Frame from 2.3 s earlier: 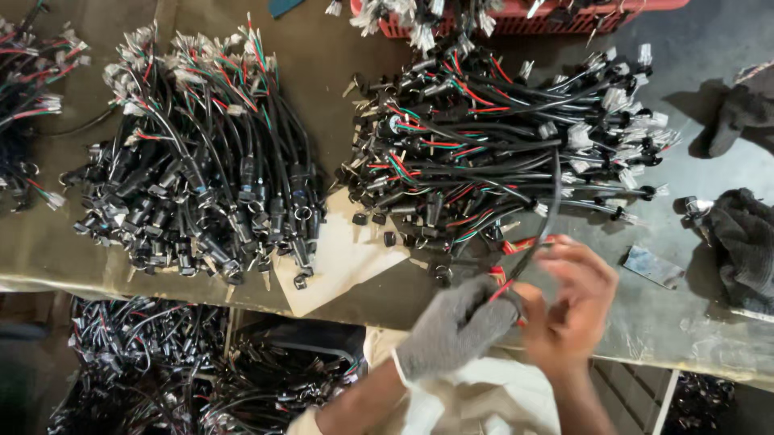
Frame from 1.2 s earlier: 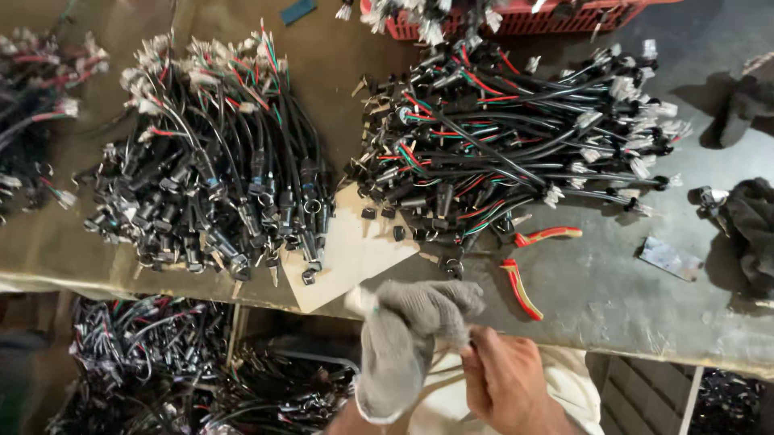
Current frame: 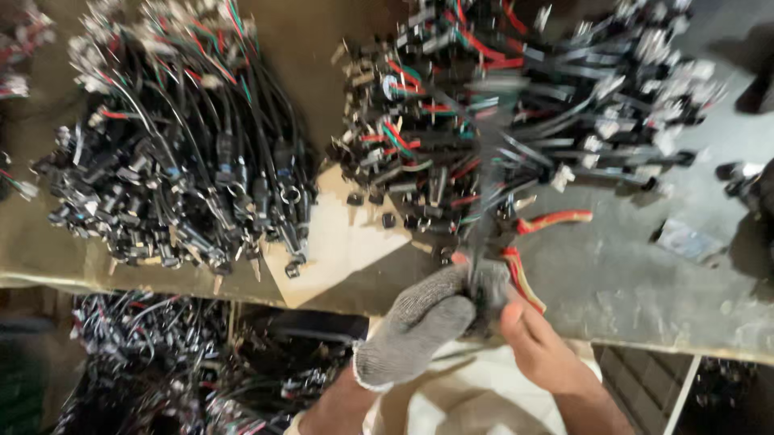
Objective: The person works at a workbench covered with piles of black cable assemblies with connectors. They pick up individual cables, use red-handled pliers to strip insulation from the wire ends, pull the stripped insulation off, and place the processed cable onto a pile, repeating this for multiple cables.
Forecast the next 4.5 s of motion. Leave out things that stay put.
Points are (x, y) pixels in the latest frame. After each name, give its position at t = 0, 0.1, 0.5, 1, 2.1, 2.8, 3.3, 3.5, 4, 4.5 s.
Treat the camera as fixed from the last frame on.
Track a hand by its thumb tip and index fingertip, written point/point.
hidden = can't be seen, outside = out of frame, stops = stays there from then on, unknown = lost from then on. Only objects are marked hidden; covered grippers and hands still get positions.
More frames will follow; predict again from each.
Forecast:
red and yellow handled pliers: (522, 237) (522, 237) (522, 237) (522, 237) (522, 237) (511, 242) (613, 282) (512, 302) (509, 301) (504, 305)
black key-switch cable assembly: (481, 224) (413, 228) (391, 319) (401, 296) (428, 377) (396, 217) (495, 208) (541, 215) (511, 212) (476, 208)
left hand: (464, 315)/(477, 292) (486, 316)/(487, 283) (474, 327)/(464, 306) (480, 329)/(449, 261) (479, 374)/(483, 347) (437, 298)/(446, 274) (471, 331)/(484, 306) (475, 331)/(481, 288) (489, 351)/(470, 265) (487, 336)/(466, 277)
right hand: (494, 298)/(477, 258) (500, 311)/(473, 295) (499, 317)/(500, 285) (492, 321)/(484, 293) (481, 365)/(447, 341) (479, 294)/(528, 232) (601, 310)/(582, 284) (498, 315)/(501, 284) (490, 316)/(499, 280) (500, 315)/(497, 278)

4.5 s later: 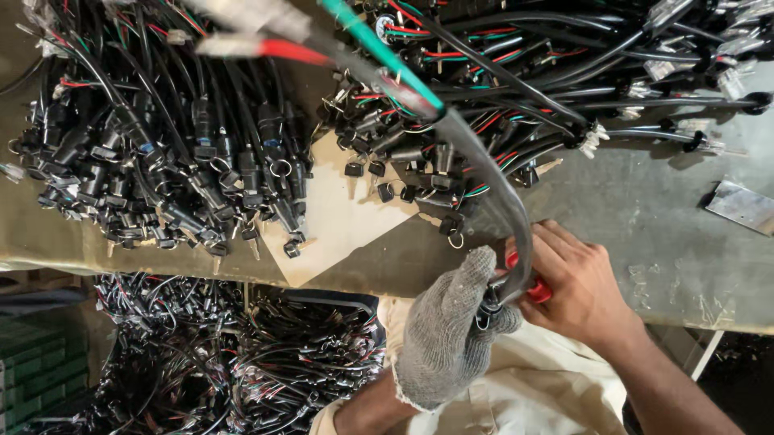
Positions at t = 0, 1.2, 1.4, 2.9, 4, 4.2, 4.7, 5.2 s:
red and yellow handled pliers: (524, 279) (537, 297) (532, 279) (554, 230) stops
black key-switch cable assembly: (493, 181) (569, 172) (586, 191) (173, 159) stops
black key-switch cable assembly: hidden hidden hidden (521, 301) (505, 284) (499, 271) (486, 244) (417, 269)
left hand: (504, 316)/(481, 257) (500, 317)/(492, 256) (523, 366)/(537, 294) (493, 337)/(508, 321) (496, 320)/(530, 298) (580, 356)/(590, 322) (468, 277)/(492, 269) (489, 296)/(474, 250)
right hand: (519, 290)/(515, 251) (522, 302)/(543, 283) (498, 295)/(528, 276) (556, 318)/(548, 292) (563, 331)/(563, 260) outside/(757, 296) (564, 280)/(578, 179) (526, 294)/(514, 256)

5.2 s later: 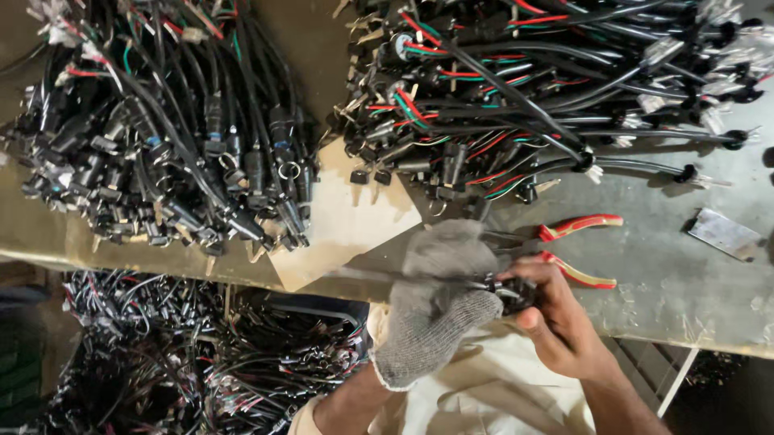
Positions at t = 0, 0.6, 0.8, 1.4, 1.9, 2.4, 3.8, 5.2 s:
red and yellow handled pliers: (551, 245) (551, 245) (551, 245) (551, 245) (551, 245) (551, 245) (643, 287) (529, 315)
black key-switch cable assembly: (417, 279) (399, 290) (408, 279) (404, 251) (415, 371) (413, 285) (580, 205) (591, 198)
left hand: (490, 308)/(476, 263) (503, 322)/(483, 289) (502, 308)/(483, 278) (499, 321)/(505, 292) (482, 360)/(489, 333) (477, 348)/(493, 301) (508, 324)/(522, 301) (474, 326)/(486, 272)
right hand: (521, 308)/(510, 272) (506, 309)/(519, 280) (497, 303)/(502, 274) (500, 313)/(489, 318) (495, 352)/(458, 343) (493, 335)/(472, 320) (556, 299)/(558, 267) (515, 310)/(526, 288)

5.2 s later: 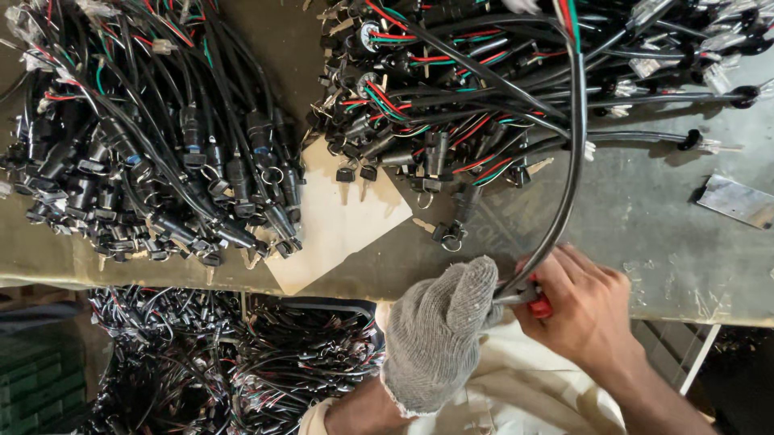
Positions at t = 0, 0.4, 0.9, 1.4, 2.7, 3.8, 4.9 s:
red and yellow handled pliers: (532, 298) (521, 296) (515, 287) (517, 278) (534, 244) stops
black key-switch cable assembly: (576, 175) (591, 170) (583, 168) (591, 185) (182, 147) stops
black key-switch cable assembly: (496, 82) (496, 82) (496, 82) (496, 82) (521, 271) (464, 286) (376, 252)
left hand: (475, 315)/(479, 260) (466, 303)/(474, 250) (487, 314)/(477, 240) (473, 324)/(480, 254) (475, 322)/(480, 279) (426, 308)/(474, 282) (471, 272)/(466, 240)
right hand: (520, 294)/(528, 271) (493, 305)/(512, 275) (504, 290)/(512, 272) (515, 289)/(515, 261) (573, 221)/(593, 201) (476, 328)/(500, 292) (492, 284)/(487, 253)

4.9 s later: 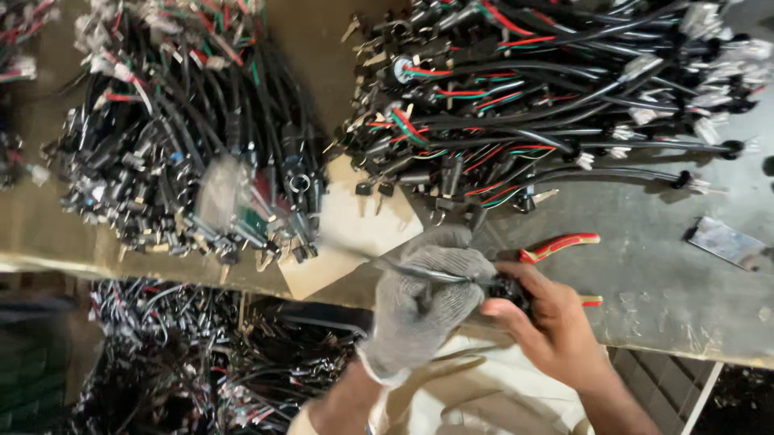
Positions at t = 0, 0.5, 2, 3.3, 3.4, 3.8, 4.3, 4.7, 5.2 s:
red and yellow handled pliers: (538, 260) (538, 260) (538, 260) (539, 305) (537, 302) (530, 299) (535, 314) (521, 316) (532, 314)
black key-switch cable assembly: (387, 266) (394, 280) (421, 333) (588, 225) (580, 221) (533, 197) (550, 199) (557, 196) (582, 230)
left hand: (477, 289)/(475, 258) (495, 314)/(479, 279) (516, 360)/(521, 348) (496, 320)/(500, 275) (491, 313)/(497, 268) (504, 329)/(483, 264) (476, 349)/(474, 286) (470, 324)/(475, 275) (502, 368)/(513, 293)
right hand: (494, 309)/(490, 279) (509, 307)/(506, 273) (514, 365)/(474, 319) (513, 307)/(527, 283) (521, 306)/(526, 282) (502, 313)/(515, 278) (524, 322)/(541, 300) (494, 331)/(521, 300) (473, 294)/(504, 283)

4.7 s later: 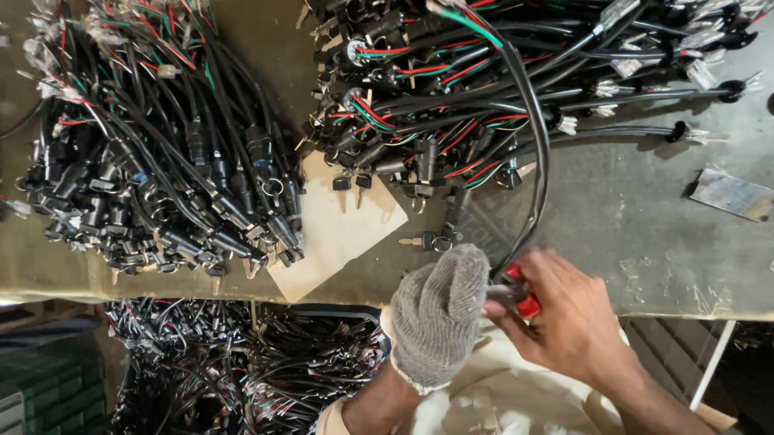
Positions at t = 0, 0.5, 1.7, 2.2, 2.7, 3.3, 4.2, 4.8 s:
red and yellow handled pliers: (520, 292) (530, 290) (533, 223) stops
black key-switch cable assembly: (543, 163) (572, 198) (191, 157) stops
black key-switch cable assembly: (478, 112) (478, 112) (440, 110) (531, 247) (589, 336) (466, 299) (479, 306) (403, 288)
left hand: (471, 305)/(466, 257) (503, 349)/(509, 271) (371, 220)/(338, 177) (522, 377)/(528, 338) (543, 350)/(546, 312) (390, 298)/(403, 275) (508, 300)/(502, 277) (476, 295)/(454, 260)
right hand: (497, 309)/(521, 274) (470, 275)/(500, 260) (450, 127)/(430, 116) (596, 281)/(549, 245) (588, 408)/(550, 388) (491, 317)/(493, 300) (752, 242)/(725, 196) (513, 273)/(506, 233)

